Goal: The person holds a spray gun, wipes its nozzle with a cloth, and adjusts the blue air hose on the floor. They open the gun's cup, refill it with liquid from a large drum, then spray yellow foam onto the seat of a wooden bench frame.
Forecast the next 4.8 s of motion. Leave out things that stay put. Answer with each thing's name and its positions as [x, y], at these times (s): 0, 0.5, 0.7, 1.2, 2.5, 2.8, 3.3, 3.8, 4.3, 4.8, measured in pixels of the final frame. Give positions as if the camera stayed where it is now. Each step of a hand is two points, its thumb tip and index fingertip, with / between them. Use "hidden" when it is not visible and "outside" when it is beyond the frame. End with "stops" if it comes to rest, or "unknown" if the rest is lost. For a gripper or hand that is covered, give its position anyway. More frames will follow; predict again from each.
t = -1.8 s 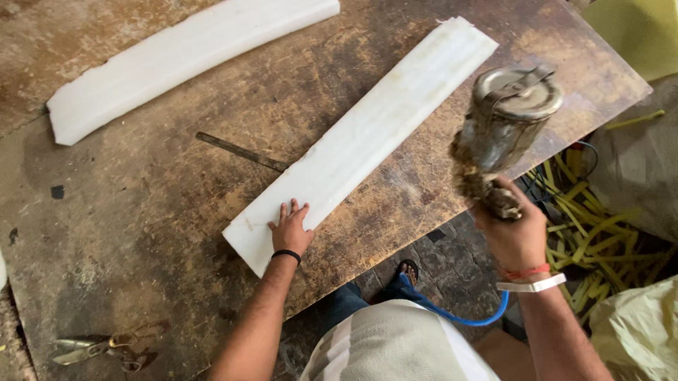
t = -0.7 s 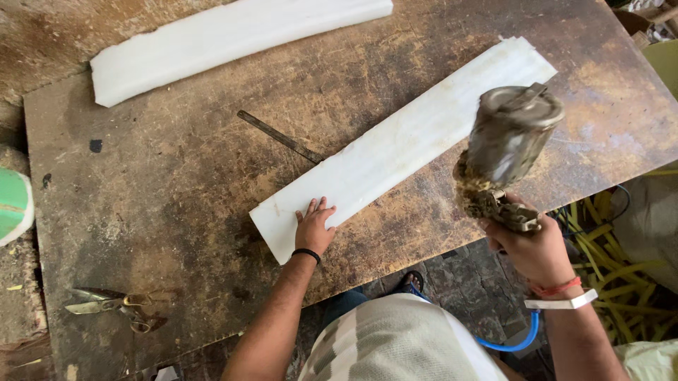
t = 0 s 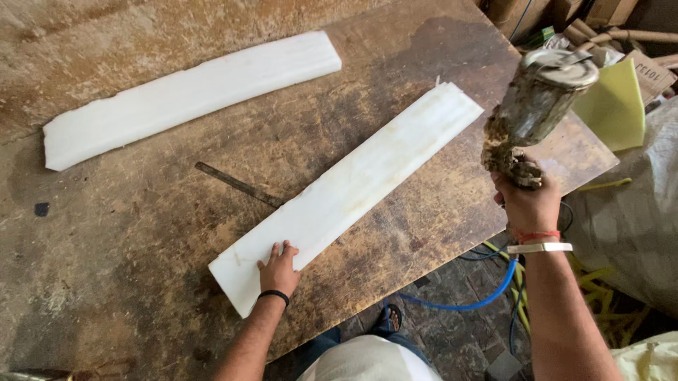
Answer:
glue-crusted metal spray gun: [521, 132] [539, 125] [539, 132] [432, 160] [321, 236] [350, 240] [411, 218] [376, 222] [416, 216] [380, 217]
round metal cup lid: [561, 68] [588, 57] [586, 65] [447, 98] [309, 176] [341, 183] [419, 158] [378, 159] [428, 155] [389, 152]
blue air hose: [471, 307] [483, 306] [491, 313] [446, 337] outside outside outside outside outside outside
left hand: [294, 271]/[295, 253] [289, 273]/[289, 252] [291, 272]/[285, 250] [280, 301]/[262, 279] [259, 315]/[255, 304] [265, 318]/[261, 307] [267, 315]/[263, 304] [266, 312]/[262, 302] [271, 306]/[267, 295] [272, 305]/[270, 295]
right hand: [496, 174]/[503, 163] [518, 162]/[525, 156] [515, 171]/[519, 166] [423, 204]/[422, 191] [333, 283]/[333, 269] [364, 290]/[364, 269] [406, 266]/[409, 244] [380, 271]/[380, 254] [415, 262]/[418, 244] [378, 268]/[381, 258]

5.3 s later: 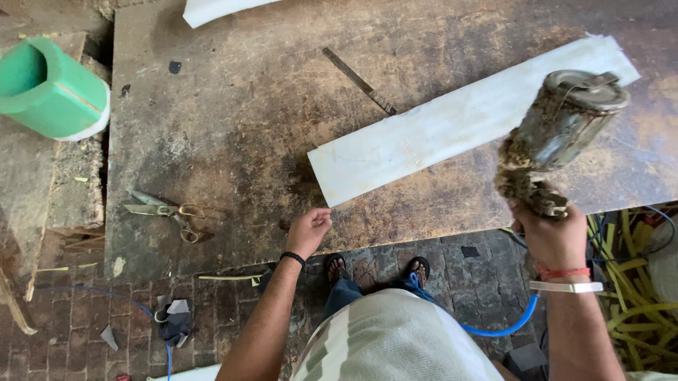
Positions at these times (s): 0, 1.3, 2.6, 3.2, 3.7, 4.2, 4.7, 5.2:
glue-crusted metal spray gun: [540, 155] [653, 126] outside outside outside outside outside outside
round metal cup lid: [586, 90] outside outside outside outside outside outside outside
blue air hose: [498, 333] [535, 293] [557, 297] [503, 285] [383, 325] outside outside outside
left hand: [330, 221]/[329, 213] [347, 226]/[344, 216] [358, 210]/[355, 200] [364, 191]/[365, 183] [406, 231]/[417, 229] outside outside outside
right hand: [515, 202]/[519, 192] [602, 168]/[620, 151] [647, 160]/[658, 153] [621, 184]/[652, 169] [555, 353]/[592, 362] outside outside outside

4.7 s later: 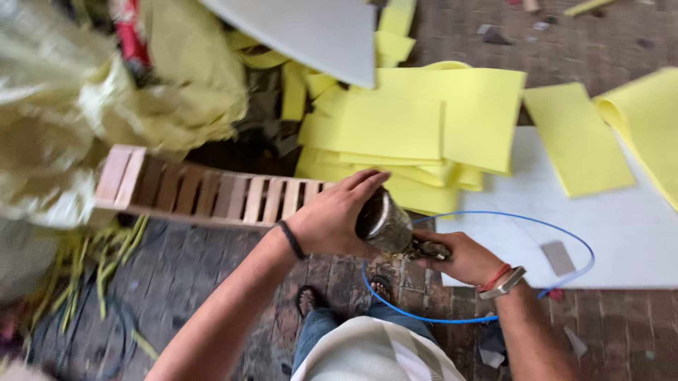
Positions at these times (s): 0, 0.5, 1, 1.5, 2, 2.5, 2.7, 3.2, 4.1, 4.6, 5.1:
glue-crusted metal spray gun: [396, 238] [400, 241] [417, 232] [387, 251] [322, 249] [461, 154] [652, 140] outside outside outside outside
round metal cup lid: [370, 212] [381, 215] [354, 150] [219, 365] outside outside hidden hidden hidden hidden hidden
blue air hose: [450, 321] [426, 338] [448, 357] [437, 315] [388, 303] [436, 337] [442, 299] [531, 264] [600, 96] [562, 49] outside
left hand: [377, 259]/[386, 168] [370, 257]/[414, 176] [365, 190]/[355, 111] outside/[217, 330] outside outside [385, 336]/[369, 301] [456, 192]/[456, 194] [605, 47]/[603, 37] [535, 1]/[529, 5] outside
right hand: [421, 265]/[412, 234] [413, 276]/[415, 245] [423, 265]/[433, 239] [391, 270]/[388, 257] [340, 278]/[329, 266] [439, 205]/[447, 177] [588, 174]/[596, 164] outside outside outside outside

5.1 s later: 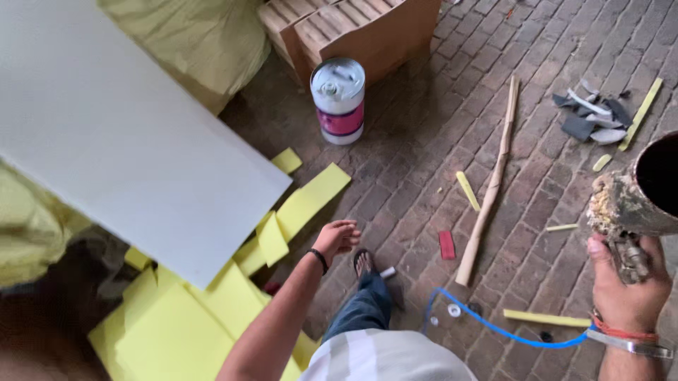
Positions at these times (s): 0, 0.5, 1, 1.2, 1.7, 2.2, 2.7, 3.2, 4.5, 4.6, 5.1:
glue-crusted metal spray gun: [630, 212] [538, 132] [424, 146] [385, 156] [337, 167] [344, 184] [347, 187] [361, 206] [363, 247] [362, 248] [357, 222]
blue air hose: [509, 334] [486, 243] [434, 203] hidden hidden hidden hidden hidden hidden hidden hidden
white and pink metal drum: [339, 102] [339, 102] [339, 102] [339, 102] [337, 113] [333, 121] [329, 134] [332, 136] [331, 163] [333, 160] [332, 142]
left hand: [353, 228]/[357, 224] [342, 175]/[339, 175] [331, 139]/[322, 140] [332, 116]/[323, 119] [352, 115]/[348, 106] [347, 133]/[337, 121] [342, 140]/[331, 138] [349, 158]/[344, 164] [346, 233]/[348, 228] [346, 229]/[348, 226] [325, 172]/[325, 182]
right hand: [593, 248]/[610, 248] [513, 166]/[527, 160] [415, 163]/[421, 157] [377, 169]/[388, 162] [330, 174]/[344, 170] [338, 194]/[352, 189] [349, 204]/[357, 193] [359, 224]/[371, 215] [362, 260]/[372, 249] [362, 261]/[372, 251] [356, 235]/[365, 222]

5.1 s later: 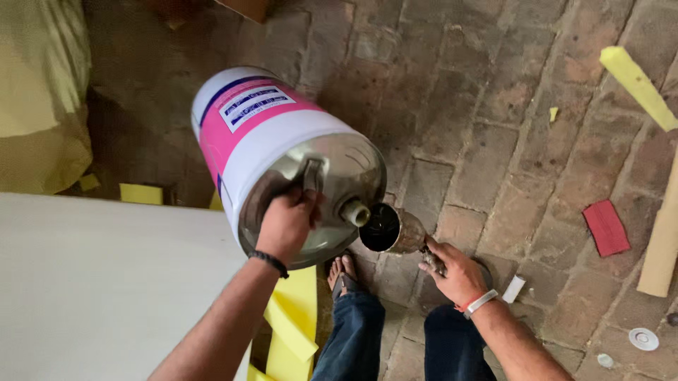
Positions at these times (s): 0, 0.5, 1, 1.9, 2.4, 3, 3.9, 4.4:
glue-crusted metal spray gun: [405, 235] [357, 166] [352, 147] outside hidden outside outside outside
blue air hose: hidden hidden hidden [509, 350] [535, 336] outside outside outside
white and pink metal drum: [286, 164] [212, 144] [188, 119] [133, 116] [133, 116] hidden hidden hidden
left hand: [311, 191]/[319, 205] [207, 119]/[205, 122] [157, 87]/[158, 89] [445, 267]/[439, 215] [485, 294]/[491, 283] outside outside outside
right hand: [414, 260]/[418, 229] [364, 192]/[374, 154] [355, 181]/[361, 154] [584, 157]/[601, 143] unknown

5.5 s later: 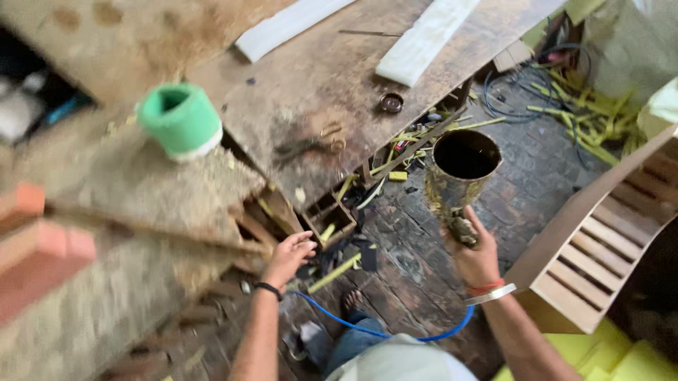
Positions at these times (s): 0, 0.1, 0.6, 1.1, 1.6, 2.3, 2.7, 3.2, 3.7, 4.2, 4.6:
glue-crusted metal spray gun: [458, 186] [462, 174] [468, 128] [448, 116] [403, 124] [355, 237] [353, 286] [368, 345] outside outside outside
round metal cup lid: [392, 103] [392, 103] [391, 112] [378, 98] [359, 78] [423, 117] [431, 230] [397, 349] outside outside outside
blue air hose: [360, 329] [350, 306] [394, 241] [429, 209] [400, 229] [432, 274] [452, 313] [426, 308] [438, 294] [410, 342] outside
left hand: [310, 242]/[312, 232] [323, 215]/[325, 207] [395, 154]/[385, 136] [387, 168]/[374, 137] [349, 121]/[333, 132] [386, 202]/[339, 208] [396, 258]/[331, 288] [311, 341]/outside [406, 325]/[374, 306] outside outside
right hand: [443, 233]/[460, 205] [446, 221]/[468, 195] [458, 159]/[468, 140] [451, 142]/[451, 126] [419, 146]/[410, 132] [386, 238]/[357, 232] [384, 280]/[355, 282] [395, 309]/[366, 321] [350, 353]/[317, 367] outside outside

